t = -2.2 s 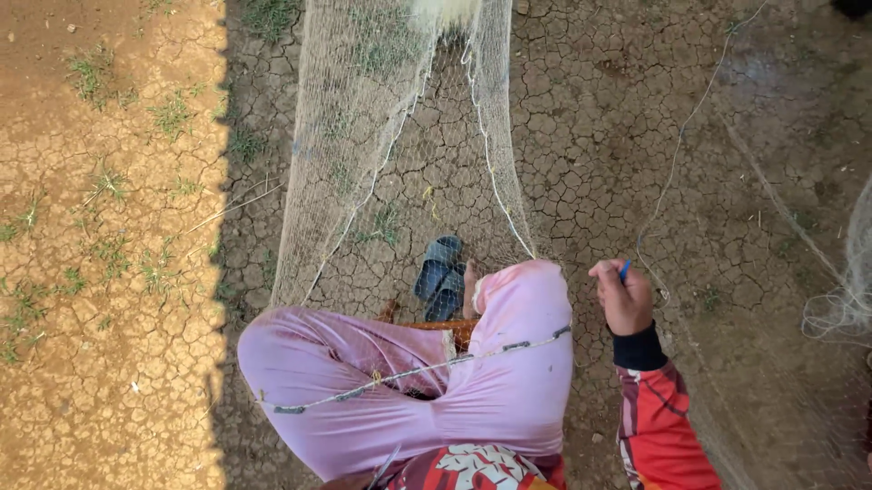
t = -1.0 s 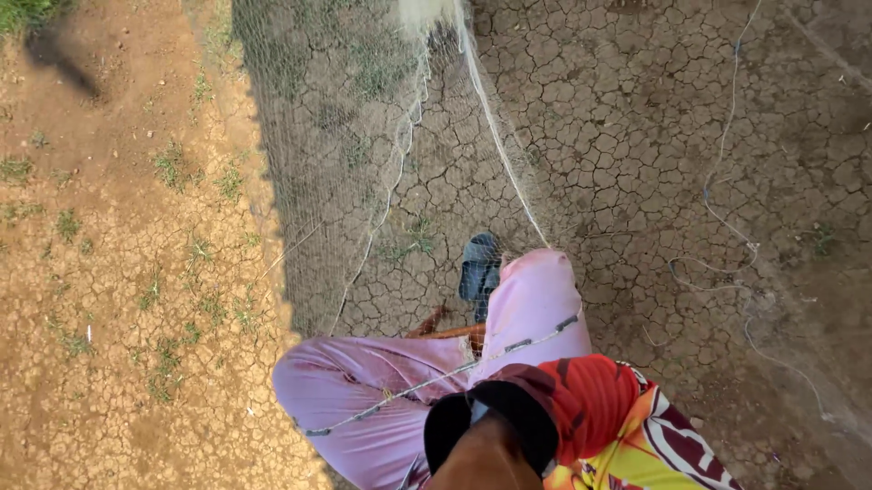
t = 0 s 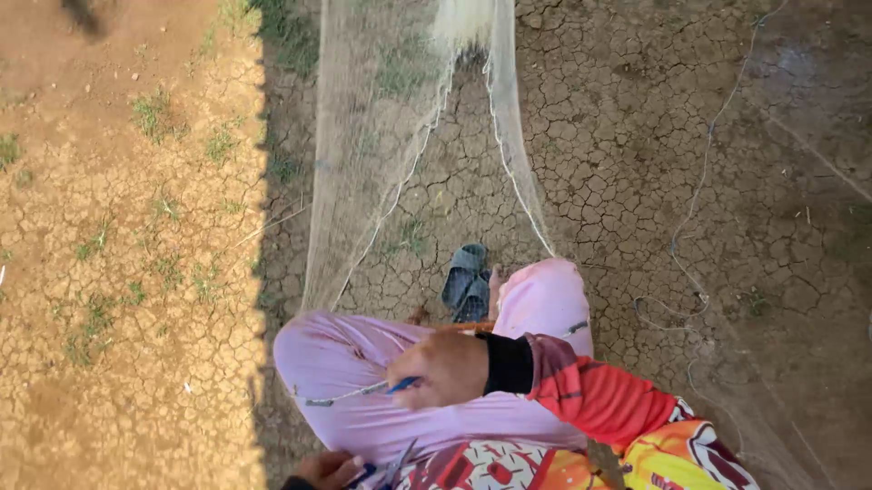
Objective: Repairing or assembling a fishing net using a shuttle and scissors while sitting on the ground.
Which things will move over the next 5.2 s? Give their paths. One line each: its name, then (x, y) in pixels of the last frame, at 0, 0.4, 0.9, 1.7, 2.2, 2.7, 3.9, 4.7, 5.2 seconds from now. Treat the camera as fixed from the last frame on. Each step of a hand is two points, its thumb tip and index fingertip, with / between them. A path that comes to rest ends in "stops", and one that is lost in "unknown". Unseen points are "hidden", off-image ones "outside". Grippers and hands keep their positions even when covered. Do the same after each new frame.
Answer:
fishing net with weighted rope: (388, 184) (406, 209) (417, 212) (404, 216) (487, 187) (571, 164) (679, 157) (662, 162) (596, 193)
blue netting shuttle: (403, 385) (457, 339) (475, 367) (529, 361) (670, 334) (688, 356) hidden hidden outside
left hand: (362, 466)/(362, 467) (345, 411)/(335, 405) (299, 283)/(304, 292) (271, 339)/(268, 346) (457, 394)/(470, 390) (532, 353)/(561, 332) (460, 172)/(476, 182) (369, 192)/(399, 192) (297, 232)/(312, 233)
right hand: (405, 399)/(402, 388) (458, 351)/(452, 328) (471, 368)/(470, 362) (521, 367)/(522, 362) (642, 332)/(642, 319) (669, 360)/(659, 369) unknown

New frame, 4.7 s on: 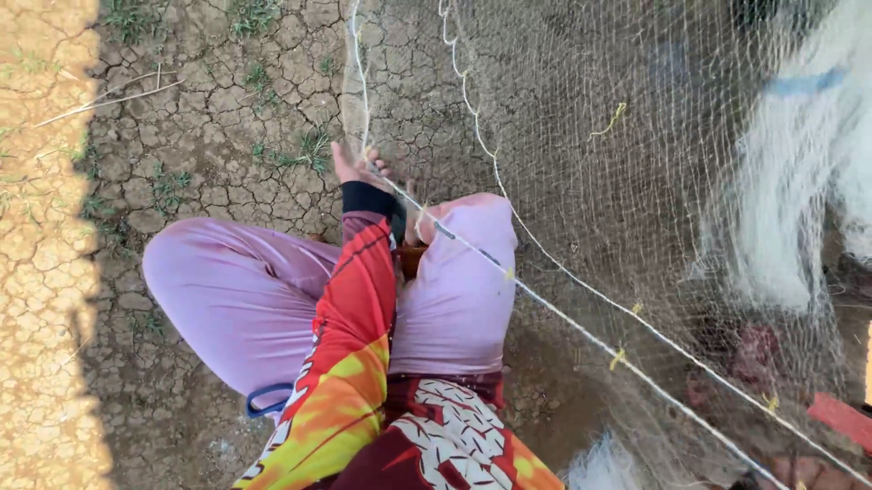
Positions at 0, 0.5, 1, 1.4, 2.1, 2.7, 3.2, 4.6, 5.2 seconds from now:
fishing net with weighted rope: (599, 191) (573, 202) (500, 189) (428, 183) (407, 209) (395, 221) (375, 230) (412, 217) (412, 217)
blue netting shuttle: hidden (776, 431) (702, 352) (622, 294) (566, 312) (551, 296) (521, 283) (583, 269) (550, 289)
left hand: (335, 142)/(367, 152) (251, 163)/(273, 169) (177, 363)/(208, 369) (362, 380)/(368, 352) (361, 344)/(331, 356) (279, 279)/(272, 286) (189, 260)/(206, 265) (248, 247)/(242, 236) (479, 332)/(479, 329)

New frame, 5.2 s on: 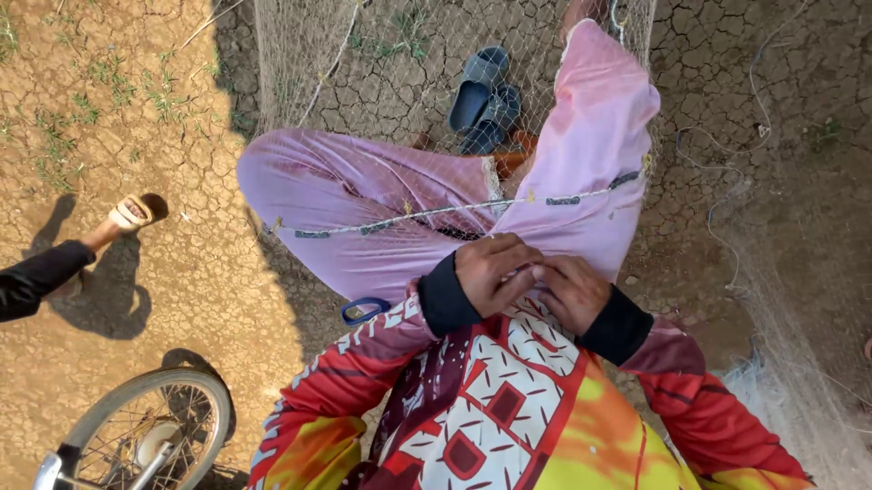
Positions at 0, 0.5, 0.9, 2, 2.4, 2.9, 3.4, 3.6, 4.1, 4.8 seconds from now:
fishing net with weighted rope: (416, 109) (416, 109) (416, 109) (453, 109) (453, 109) (451, 118) (449, 117) (452, 120) (451, 113) (452, 108)
blue netting shuttle: (614, 258) (571, 272) (538, 258) stops
left hand: (537, 270)/(541, 262) (518, 256)/(521, 246) (527, 288)/(539, 263) (411, 41)/(409, 33) (443, 134)/(427, 106) (429, 145)/(419, 150) (433, 144)/(425, 144) (428, 143)/(430, 138) (465, 146)/(465, 138) (455, 153)/(448, 120)
right hand: (538, 296)/(537, 270) (604, 325)/(595, 299) (686, 278)/(693, 266) (481, 144)/(476, 142) (479, 159)/(471, 139) (481, 153)/(480, 150) (472, 158)/(467, 149) (476, 176)/(471, 175) (482, 168)/(477, 165) (486, 140)/(486, 134)

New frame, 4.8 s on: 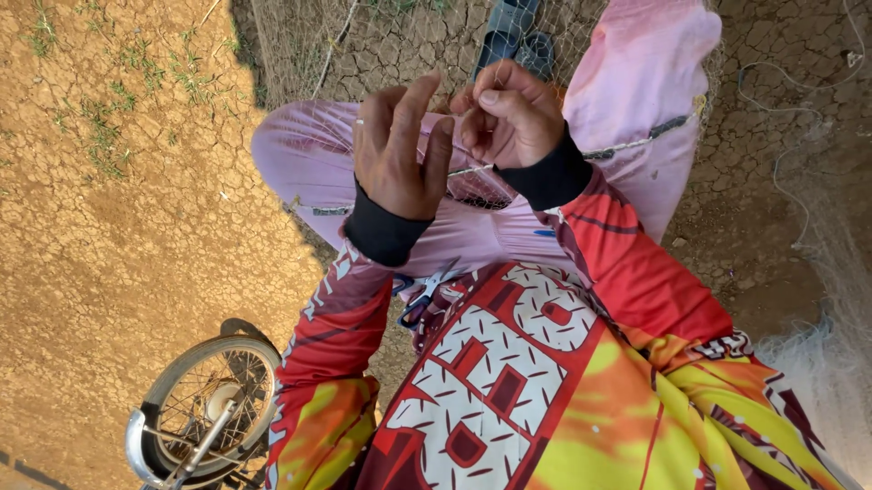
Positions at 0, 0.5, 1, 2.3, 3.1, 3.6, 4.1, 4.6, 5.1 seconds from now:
fishing net with weighted rope: (443, 65) (443, 78) (445, 81) (430, 98) (442, 112) (444, 99) (445, 90) stops
blue-handled scissors: (424, 291) (424, 291) (424, 291) hidden (433, 271) (421, 299) (417, 339) (416, 214) (455, 159)
left hand: (448, 118)/(434, 81) (441, 104)/(426, 104) (431, 104)/(421, 101) (398, 108)/(395, 99) (421, 290)/(419, 261) (419, 321)/(414, 275) (416, 353)/(422, 297) (403, 259)/(406, 196) (421, 186)/(425, 149)
right hand: (488, 99)/(487, 91) (478, 109)/(464, 96) (477, 124)/(487, 124) (495, 94)/(481, 67) (484, 131)/(476, 122) (493, 100)/(486, 94) (497, 73)/(480, 63) (483, 120)/(486, 113) (499, 129)/(502, 118)

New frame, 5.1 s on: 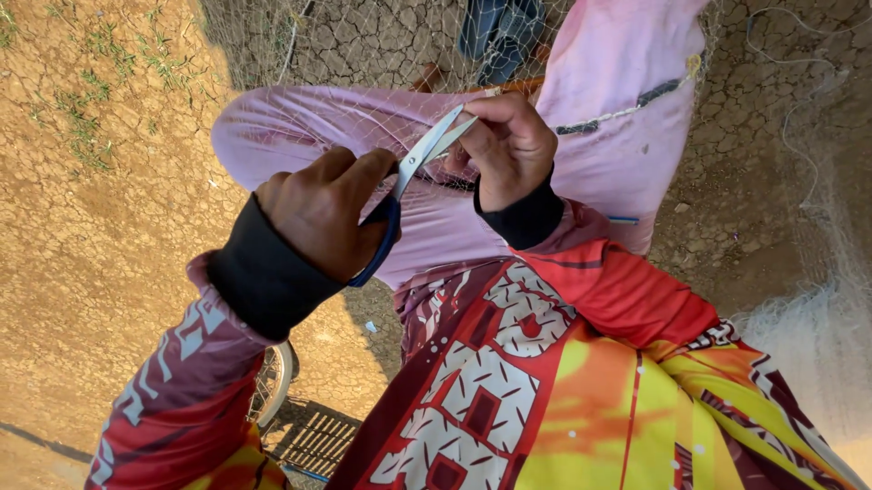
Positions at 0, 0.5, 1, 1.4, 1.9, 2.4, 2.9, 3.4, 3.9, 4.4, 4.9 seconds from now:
fishing net with weighted rope: (416, 82) (407, 86) (415, 86) (415, 80) (410, 69) (403, 66) (389, 66) (403, 69) (397, 73) (398, 69) (393, 74)
blue-handled scissors: (402, 184) (406, 174) (407, 195) (380, 209) (388, 179) (400, 185) (368, 226) (366, 183) (352, 191) (379, 183) (386, 173)
left hand: (383, 198)/(385, 157) (384, 185)/(390, 145) (384, 216)/(397, 175) (363, 248)/(379, 174) (362, 198)/(371, 151) (380, 209)/(389, 174) (351, 266)/(363, 189) (347, 208)/(356, 156) (344, 232)/(354, 174) (356, 205)/(367, 161) (364, 184)/(369, 166)
right hand: (465, 128)/(468, 115) (460, 135)/(466, 131) (465, 128)/(466, 112) (458, 117)/(451, 103) (458, 133)/(455, 121) (456, 128)/(457, 124) (443, 103)/(430, 91) (449, 126)/(447, 120) (468, 106)/(445, 96) (455, 125)/(450, 113) (451, 127)/(449, 123)

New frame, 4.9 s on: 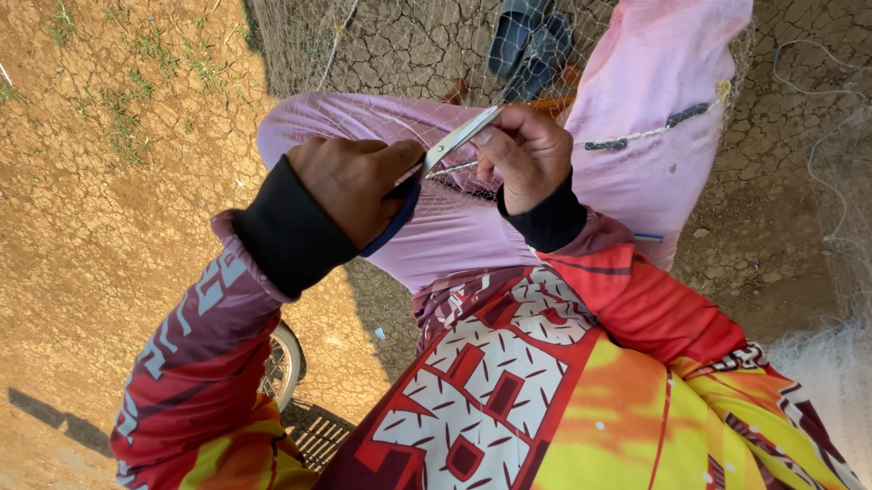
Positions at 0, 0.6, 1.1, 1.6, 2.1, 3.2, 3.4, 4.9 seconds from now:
fishing net with weighted rope: (436, 82) (433, 82) (408, 78) (423, 80) (422, 81) (415, 86) (415, 86) (421, 98)
blue-handled scissors: (424, 170) (387, 207) (369, 204) (416, 170) (418, 165) (418, 163) (418, 163) (418, 202)
left hand: (402, 179)/(408, 162) (388, 243)/(407, 191) (375, 244)/(392, 188) (410, 196)/(412, 172) (410, 191)/(402, 175) (410, 189)/(411, 155) (410, 188)/(412, 159) (417, 238)/(436, 187)
right hand: (485, 134)/(484, 131) (485, 98)/(481, 79) (429, 55)/(435, 44) (465, 103)/(461, 99) (473, 106)/(466, 99) (471, 112)/(470, 108) (474, 112)/(472, 107) (482, 111)/(470, 105)

